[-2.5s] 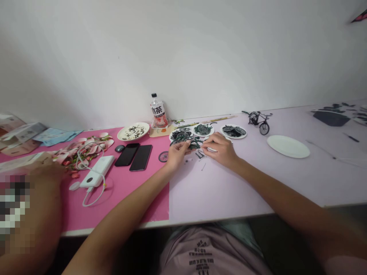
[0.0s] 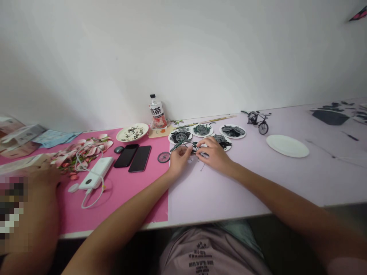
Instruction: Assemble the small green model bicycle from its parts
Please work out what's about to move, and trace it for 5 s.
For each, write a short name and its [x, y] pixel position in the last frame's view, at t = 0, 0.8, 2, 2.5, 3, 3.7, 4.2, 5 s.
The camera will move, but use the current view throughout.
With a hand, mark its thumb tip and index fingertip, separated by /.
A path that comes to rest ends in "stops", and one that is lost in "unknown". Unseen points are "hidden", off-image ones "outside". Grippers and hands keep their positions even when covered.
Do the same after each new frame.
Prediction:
green model bicycle frame: [189, 144] [189, 145] [187, 141] [186, 140] [187, 141] [186, 141] [187, 141] [177, 138]
left hand: [194, 146]/[191, 152] [194, 146]/[192, 152] [190, 141]/[189, 145] [190, 139]/[189, 144] [191, 140]/[189, 145] [191, 141]/[187, 146] [194, 144]/[186, 143] [185, 141]/[178, 140]
right hand: [198, 153]/[197, 157] [198, 154]/[197, 157] [200, 147]/[197, 149] [203, 145]/[201, 148] [202, 147]/[199, 150] [200, 149]/[195, 151] [199, 148]/[197, 149] [200, 152]/[198, 153]

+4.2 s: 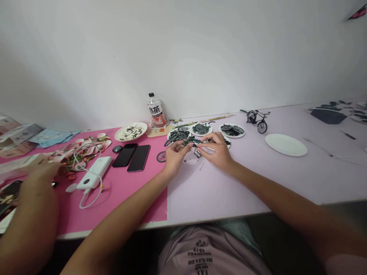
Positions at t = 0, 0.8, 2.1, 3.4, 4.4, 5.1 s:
green model bicycle frame: [186, 140] [176, 137] [175, 136] [185, 142] stops
black spoked model wheel: [162, 157] [162, 157] [162, 157] [180, 167] [186, 155] [195, 146]
left hand: [193, 143]/[185, 143] [184, 140]/[177, 140] [182, 138]/[177, 138] [189, 142]/[183, 142] stops
right hand: [198, 148]/[196, 148] [199, 151]/[197, 153] [197, 156]/[195, 156] [184, 181]/[180, 171] [195, 160]/[186, 161] [199, 148]/[196, 145]

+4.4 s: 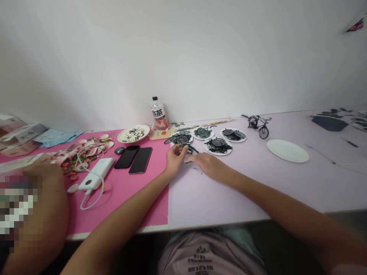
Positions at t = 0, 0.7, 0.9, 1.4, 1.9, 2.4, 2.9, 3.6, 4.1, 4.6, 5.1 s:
green model bicycle frame: [183, 144] [184, 144] [185, 144] [185, 144] [188, 146] [190, 148] [191, 149] stops
black spoked model wheel: [189, 159] [197, 150] [197, 148] [196, 149] [196, 151] [197, 153] stops
left hand: [189, 145]/[183, 145] [189, 145]/[184, 146] [189, 145]/[187, 148] [188, 145]/[187, 148] [190, 146]/[188, 149] [191, 147]/[189, 149] stops
right hand: [197, 163]/[187, 164] [201, 152]/[198, 149] [200, 150]/[204, 155] [201, 150]/[201, 153] [198, 154]/[199, 155] [198, 158]/[198, 151] [196, 161]/[195, 148] [197, 161]/[195, 151] [194, 161]/[196, 156] [194, 161]/[195, 155] [201, 159]/[194, 154]

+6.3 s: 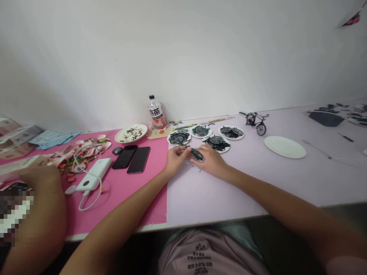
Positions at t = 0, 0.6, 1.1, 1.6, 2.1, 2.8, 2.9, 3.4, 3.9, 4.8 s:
green model bicycle frame: [190, 150] [190, 149] [187, 146] [192, 146] [197, 143] [195, 145] [195, 145] [196, 145] [193, 148] [190, 144]
black spoked model wheel: [197, 154] [198, 154] [193, 150] [194, 152] [197, 150] [195, 152] [195, 152] [197, 150] [198, 151] [198, 144]
right hand: [193, 160]/[195, 158] [196, 156]/[193, 153] [197, 150]/[197, 144] [196, 149]/[199, 142] [200, 145]/[206, 140] [196, 150]/[202, 142] [197, 149]/[202, 142] [199, 147]/[202, 141] [198, 146]/[199, 145] [207, 145]/[199, 140]

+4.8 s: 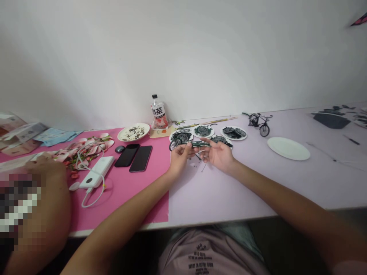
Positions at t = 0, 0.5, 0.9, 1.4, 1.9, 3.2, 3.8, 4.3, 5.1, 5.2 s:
green model bicycle frame: [192, 144] [193, 145] [193, 146] [190, 144] [190, 143] [180, 140] stops
black spoked model wheel: [200, 144] [201, 145] [201, 147] [199, 147] [200, 145] [194, 171] stops
left hand: [191, 143]/[191, 150] [192, 145]/[191, 150] [191, 145]/[189, 149] [191, 144]/[189, 148] [190, 143]/[186, 146] [184, 142]/[179, 142] stops
right hand: [209, 145]/[201, 140] [199, 152]/[200, 141] [196, 156]/[198, 143] [200, 150]/[202, 149] [203, 147]/[205, 146] [195, 160]/[193, 163] [195, 161]/[190, 160] [195, 160]/[192, 159] [199, 158]/[193, 154] [199, 158]/[194, 157]

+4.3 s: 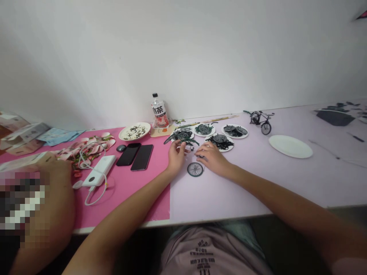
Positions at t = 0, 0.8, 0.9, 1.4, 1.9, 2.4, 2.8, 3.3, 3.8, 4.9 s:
green model bicycle frame: [182, 139] [183, 139] [183, 139] [183, 139] [183, 139] [183, 139] [183, 139] [183, 139] [188, 143] [189, 144]
left hand: [185, 141]/[182, 141] [187, 141]/[183, 141] [187, 141]/[183, 141] [186, 141]/[183, 142] [186, 142]/[183, 142] [187, 142]/[183, 142] [187, 142]/[183, 142] [188, 142]/[184, 142] [193, 145]/[190, 145] [196, 146]/[191, 148]
right hand: [196, 158]/[194, 158] [201, 157]/[194, 153] [200, 156]/[195, 155] [196, 160]/[196, 164] [194, 166]/[194, 169] [195, 178]/[193, 170] [195, 177]/[193, 172] [193, 166]/[193, 168] [201, 149]/[198, 151] [201, 152]/[199, 155]

